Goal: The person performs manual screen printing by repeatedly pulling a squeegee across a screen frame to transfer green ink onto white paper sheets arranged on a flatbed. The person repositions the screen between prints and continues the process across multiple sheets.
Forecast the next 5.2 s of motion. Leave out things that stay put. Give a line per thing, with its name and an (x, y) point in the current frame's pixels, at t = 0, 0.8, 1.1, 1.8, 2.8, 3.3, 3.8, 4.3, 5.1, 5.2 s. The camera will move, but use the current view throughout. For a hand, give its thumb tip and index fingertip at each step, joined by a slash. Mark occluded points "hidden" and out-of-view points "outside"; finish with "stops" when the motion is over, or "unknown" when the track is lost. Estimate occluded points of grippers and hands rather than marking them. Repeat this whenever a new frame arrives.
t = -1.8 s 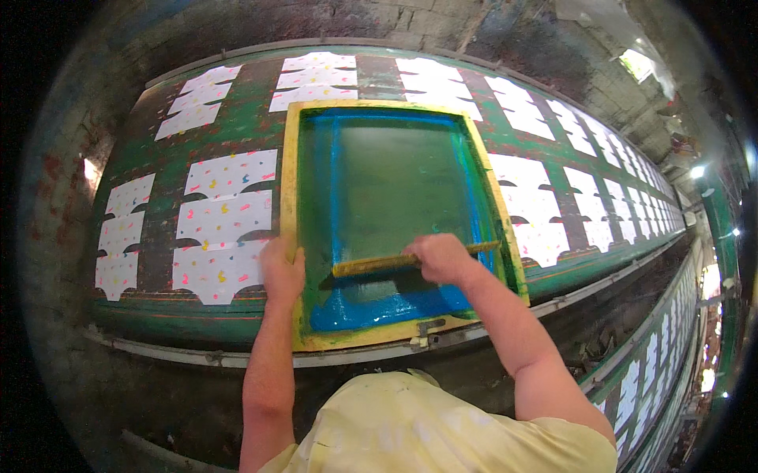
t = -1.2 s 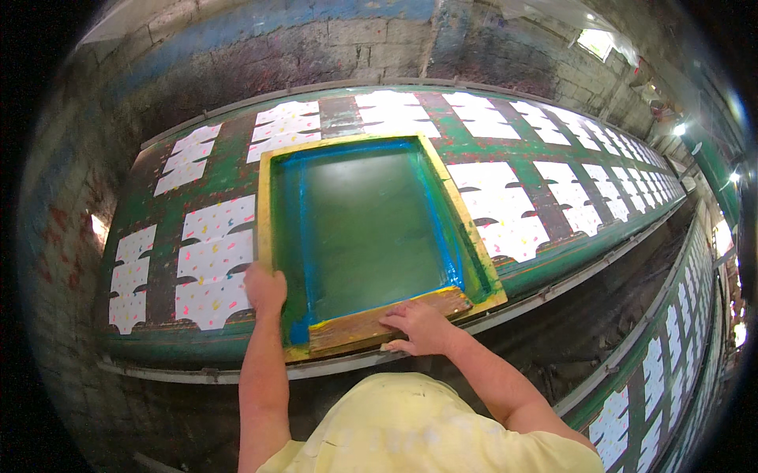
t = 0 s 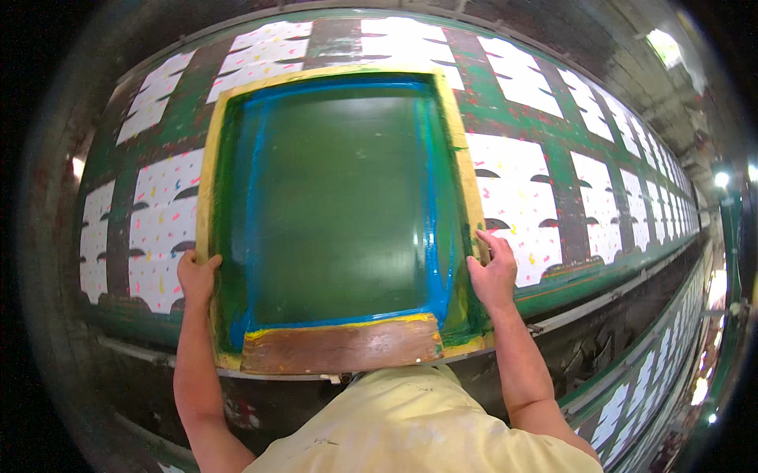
yellow wooden screen printing frame: (340, 213) (480, 198) (499, 199) (509, 201) (509, 204) (499, 199) (490, 194) (481, 189) (504, 205) (509, 208)
wooden squeegee with yellow blade: (341, 346) (493, 315) (513, 312) (519, 310) (528, 299) (523, 278) (498, 145) (492, 99) (521, 240) (522, 269)
left hand: (216, 259)/(204, 258) (354, 244)/(336, 244) (391, 244)/(374, 245) (394, 248)/(376, 240) (419, 244)/(403, 215) (410, 255)/(389, 226) (413, 263)/(389, 236) (420, 258)/(406, 231) (414, 241)/(403, 219) (416, 238)/(405, 217)
right hand: (472, 260)/(480, 233) (565, 241)/(571, 221) (575, 243)/(579, 224) (576, 249)/(583, 231) (540, 309)/(527, 299) (530, 284)/(521, 271) (508, 149)/(494, 139) (502, 105)/(486, 95) (530, 247)/(516, 239) (532, 276)/(517, 269)

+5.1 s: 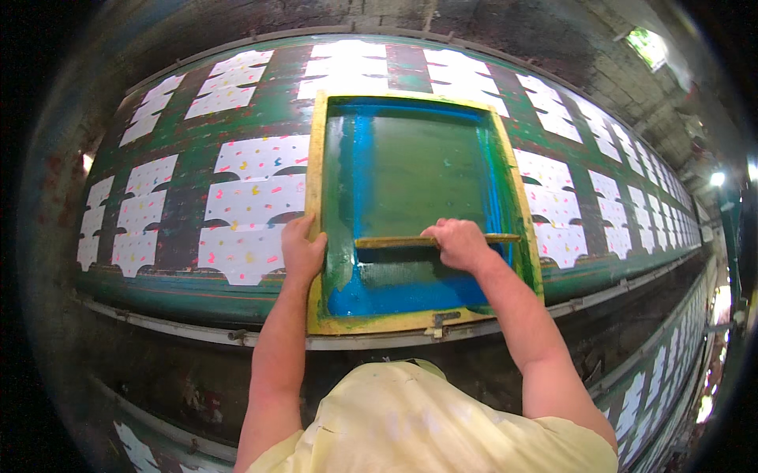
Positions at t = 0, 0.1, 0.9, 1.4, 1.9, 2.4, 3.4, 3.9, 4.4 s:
yellow wooden screen printing frame: (417, 203) (421, 206) (418, 198) (429, 202) (428, 203) (479, 196) (545, 205) (528, 214) (546, 212)
wooden squeegee with yellow blade: (438, 240) (439, 270) (431, 305) (420, 310) (426, 317) (477, 306) (555, 297) (564, 291) (564, 276)
left hand: (322, 236)/(312, 216) (323, 234)/(313, 214) (308, 224)/(299, 219) (303, 221)/(288, 233) (300, 239)/(286, 238) (339, 230)/(329, 228) (472, 235)/(465, 234) (471, 237)/(459, 225) (486, 233)/(474, 209)
right hand: (444, 246)/(428, 237) (446, 277)/(428, 268) (474, 315)/(476, 297) (515, 258)/(528, 233) (522, 251)/(529, 228) (557, 239)/(562, 219) (597, 249)/(600, 233) (588, 289)/(587, 273) (573, 281)/(564, 273)

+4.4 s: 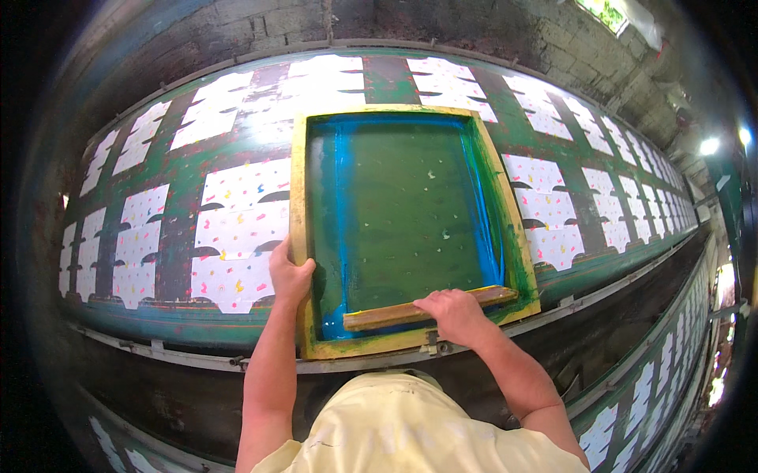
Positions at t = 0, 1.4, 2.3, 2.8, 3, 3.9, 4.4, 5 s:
yellow wooden screen printing frame: (405, 222) (402, 214) (400, 209) (396, 208) (397, 209) (407, 222) (403, 215) (413, 214)
wooden squeegee with yellow blade: (431, 307) (433, 325) (409, 191) (404, 123) (405, 132) (430, 310) (434, 321) (424, 327)
left hand: (308, 260)/(292, 234) (307, 272)/(285, 244) (306, 269)/(298, 249) (303, 273)/(294, 255) (302, 269)/(295, 251) (307, 248)/(300, 237) (293, 247)/(277, 238) (292, 244)/(274, 257)
right hand: (437, 316)/(420, 305) (431, 337)/(419, 322) (414, 196)/(397, 185) (407, 122)/(391, 118) (410, 134)/(395, 129) (428, 321)/(417, 308) (456, 348)/(453, 328) (506, 262)/(516, 236)

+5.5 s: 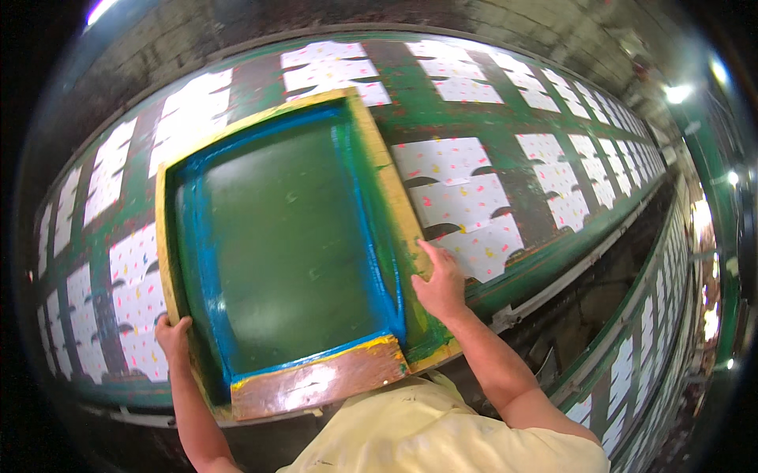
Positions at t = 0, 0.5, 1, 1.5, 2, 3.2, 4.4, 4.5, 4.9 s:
yellow wooden screen printing frame: (288, 246) (374, 213) (443, 201) (452, 202) (439, 213) (448, 209) (438, 199) (437, 199) (442, 205)
wooden squeegee with yellow blade: (320, 380) (410, 338) (485, 310) (493, 307) (504, 299) (501, 302) (424, 105) (422, 108) (438, 140)
left hand: (185, 319)/(179, 319) (243, 289)/(233, 289) (340, 273)/(326, 275) (349, 271)/(337, 275) (354, 272)/(328, 253) (368, 270)/(336, 247) (371, 283)/(357, 256) stops
right hand: (417, 276)/(422, 241) (492, 235)/(497, 204) (534, 228)/(537, 205) (535, 229)/(539, 205) (524, 307)/(516, 295) (507, 311)/(493, 303) (432, 108)/(414, 102) (430, 108)/(413, 102) (446, 141)/(429, 138)

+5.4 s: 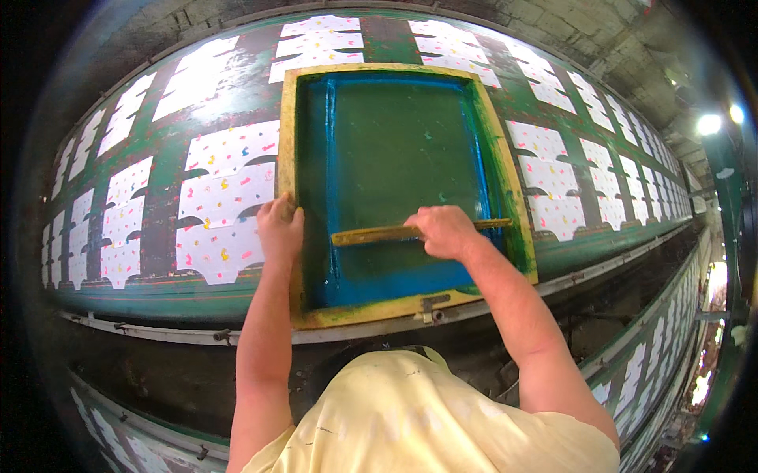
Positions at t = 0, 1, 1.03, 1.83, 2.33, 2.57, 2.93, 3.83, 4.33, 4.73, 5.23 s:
yellow wooden screen printing frame: (398, 187) (389, 184) (414, 176) (414, 172) (492, 166) (524, 171) (540, 175) (519, 185) (540, 185) (540, 186) (538, 180)
wooden squeegee with yellow blade: (422, 231) (396, 296) (418, 289) (426, 294) (507, 273) (545, 266) (564, 263) (573, 256) (569, 250) (570, 260) (554, 190)
left hand: (297, 213)/(286, 194) (281, 205)/(262, 205) (280, 203)/(263, 205) (272, 221)/(264, 219) (357, 196)/(349, 189) (428, 200)/(420, 192) (462, 204)/(455, 198) (464, 207)/(446, 184) (479, 202)/(459, 177) (480, 201)/(461, 176) (478, 206)/(470, 183)
right hand: (427, 234)/(410, 227) (505, 255)/(511, 236) (509, 247)/(517, 225) (516, 214)/(525, 187) (563, 204)/(569, 184) (583, 211)/(587, 193) (593, 214)/(596, 197) (586, 265)/(582, 251) (577, 252)/(566, 246) (578, 263)/(569, 255) (557, 193)/(548, 184)

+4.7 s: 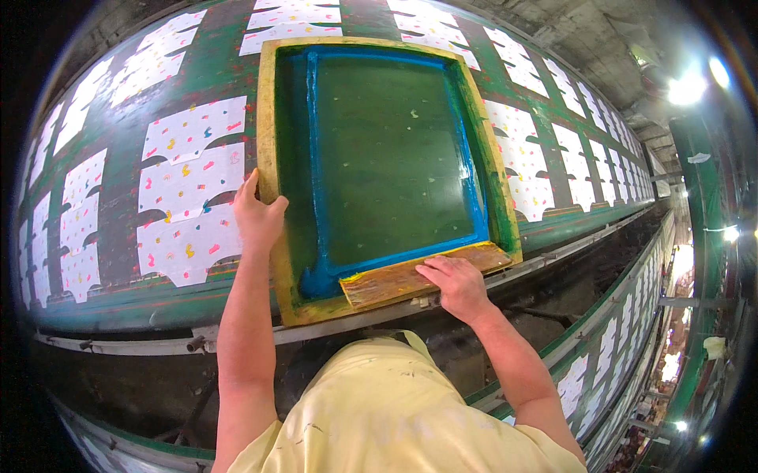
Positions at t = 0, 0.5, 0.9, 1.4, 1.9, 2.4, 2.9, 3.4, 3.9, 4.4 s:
yellow wooden screen printing frame: (381, 168) (381, 158) (377, 148) (375, 147) (380, 162) (389, 163) (378, 156) (395, 158) (401, 155) (474, 148)
wooden squeegee with yellow blade: (424, 274) (403, 171) (383, 74) (385, 58) (402, 156) (418, 258) (422, 270) (412, 278) (417, 281) (496, 252)
left hand: (278, 199)/(255, 171) (275, 207)/(259, 180) (272, 215)/(258, 186) (271, 217)/(257, 185) (272, 203)/(255, 179) (271, 191)/(253, 169) (260, 183)/(239, 188) (259, 189)/(234, 199) (244, 203)/(229, 208) (346, 175)/(331, 175)
right hand: (440, 278)/(421, 267) (409, 175)/(393, 164) (389, 75)/(371, 68) (389, 62)/(378, 57) (407, 163)/(396, 155) (412, 274)/(407, 255) (468, 266)/(471, 249) (489, 204)/(499, 183) (498, 197)/(504, 175) (541, 189)/(546, 172)

